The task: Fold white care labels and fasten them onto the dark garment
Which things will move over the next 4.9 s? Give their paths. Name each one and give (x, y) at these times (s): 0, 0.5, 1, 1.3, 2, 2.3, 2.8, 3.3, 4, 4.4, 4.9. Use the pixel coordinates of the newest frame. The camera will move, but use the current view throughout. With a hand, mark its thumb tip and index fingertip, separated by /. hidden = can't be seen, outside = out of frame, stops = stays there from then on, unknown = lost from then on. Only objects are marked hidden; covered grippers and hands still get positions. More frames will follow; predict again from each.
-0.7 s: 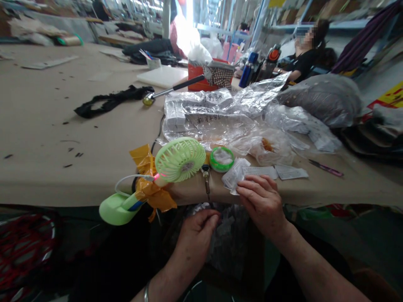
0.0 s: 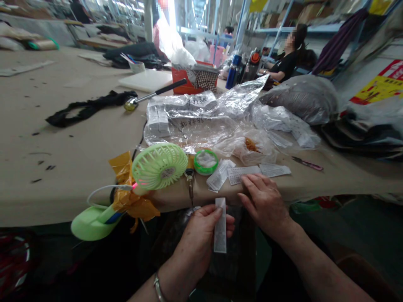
white care label: (220, 226) (227, 226) (228, 232) (227, 229) (232, 234) (232, 235) (229, 235) (227, 236) (225, 237) (229, 241) (234, 244)
white care label: (243, 174) (244, 192) (229, 226) hidden hidden hidden hidden hidden hidden hidden hidden
white care label: hidden hidden hidden hidden hidden hidden (232, 233) (247, 188) (246, 177) stops
left hand: (226, 208)/(228, 209) (232, 208)/(237, 210) (239, 210)/(240, 211) (234, 210)/(236, 213) (239, 213)/(244, 219) (239, 215)/(244, 222) (234, 213)/(239, 218) (229, 214)/(233, 220) (228, 217)/(228, 221) (236, 221)/(234, 227) (241, 226)/(237, 229)
right hand: (241, 194)/(240, 179) (249, 202)/(242, 201) (235, 234)/(229, 236) (267, 199)/(263, 186) (244, 225)/(240, 213) (237, 209)/(238, 212) (234, 208)/(230, 207) (258, 174)/(257, 174) (272, 168)/(265, 161) (273, 188)/(269, 174) (284, 188)/(276, 185)

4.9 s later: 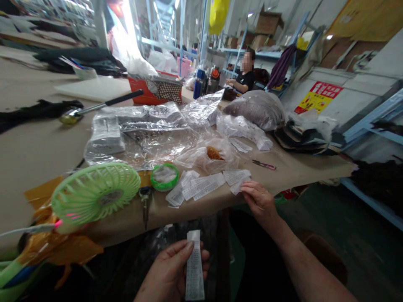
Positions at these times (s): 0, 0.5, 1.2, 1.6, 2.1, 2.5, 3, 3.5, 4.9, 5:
white care label: (195, 265) (196, 269) (192, 270) (191, 266) (192, 265) (188, 270) (186, 270) (183, 265) (172, 297) (172, 296)
white care label: (239, 186) (251, 186) (203, 248) (208, 244) (203, 247) (192, 255) (190, 256) (184, 258) hidden hidden
left hand: (201, 243)/(200, 246) (199, 243)/(204, 247) (198, 241)/(204, 246) (195, 240)/(202, 243) (196, 240)/(204, 241) (194, 244)/(198, 245) (193, 246)/(195, 244) (189, 240)/(193, 244) (187, 268)/(191, 278) (187, 268)/(192, 277)
right hand: (244, 194)/(237, 191) (250, 190)/(251, 189) (213, 253)/(204, 256) (216, 247)/(209, 249) (211, 249)/(204, 253) (204, 265)/(194, 269) (201, 267)/(192, 271) (194, 274)/(183, 278) (184, 262)/(172, 246) (184, 263)/(172, 247)

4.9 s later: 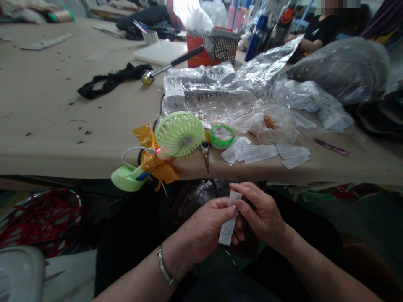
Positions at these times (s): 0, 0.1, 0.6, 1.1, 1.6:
white care label: (229, 219) (229, 219) (224, 219) (216, 213) (208, 185)
left hand: (242, 205)/(244, 214) (243, 206)/(244, 214) (236, 203)/(238, 211) (227, 198)/(230, 209) (208, 184)/(213, 185)
right hand: (238, 202)/(229, 187) (238, 202)/(228, 188) (234, 199)/(228, 186) (222, 192)/(223, 197) (213, 180)/(211, 183)

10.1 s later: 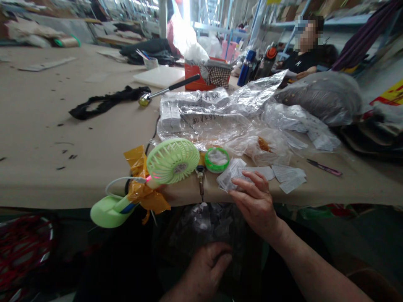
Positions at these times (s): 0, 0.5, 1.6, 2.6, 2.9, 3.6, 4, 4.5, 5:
white care label: (236, 180) (234, 195) (234, 220) (236, 220) (238, 224) (239, 225) (241, 227) (245, 231) (240, 232)
white care label: hidden hidden hidden (250, 178) (243, 202) (241, 222) (242, 226) hidden hidden
white care label: hidden hidden hidden hidden (294, 183) (294, 183) (294, 183) (294, 182) (241, 230)
left hand: (230, 255)/(236, 254) (234, 209)/(242, 215) (240, 206)/(244, 211) (242, 204)/(246, 210) (245, 204)/(250, 207) (245, 209)/(248, 211) (247, 210)/(249, 212) (252, 213)/(254, 216) (248, 214)/(248, 217)
right hand: (235, 193)/(229, 194) (241, 206)/(236, 211) (237, 188)/(235, 177) (253, 186)/(251, 186) (251, 217)/(245, 216) (247, 241)/(240, 246) (248, 242)/(243, 242) (293, 195)/(287, 186) (247, 247)/(239, 247)

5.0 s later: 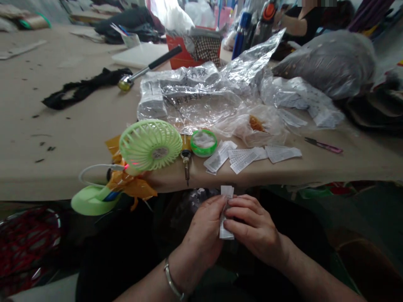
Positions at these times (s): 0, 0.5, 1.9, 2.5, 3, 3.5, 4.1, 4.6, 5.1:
white care label: (226, 214) (223, 213) (223, 252) (205, 236) (193, 219) (190, 202) (189, 198) (188, 196) hidden
left hand: (235, 197)/(236, 199) (229, 194)/(232, 199) (236, 228)/(241, 248) (215, 216)/(220, 227) (202, 210)/(206, 231) (189, 198)/(195, 198) (187, 193)/(193, 195) (185, 190)/(191, 195) (193, 201)/(197, 193)
right hand: (233, 228)/(225, 228) (230, 228)/(221, 226) (230, 239)/(221, 229) (214, 214)/(208, 199) (197, 204)/(199, 209) (194, 193)/(192, 195) (194, 189)/(193, 192) (193, 187)/(192, 191) (217, 180)/(213, 168)

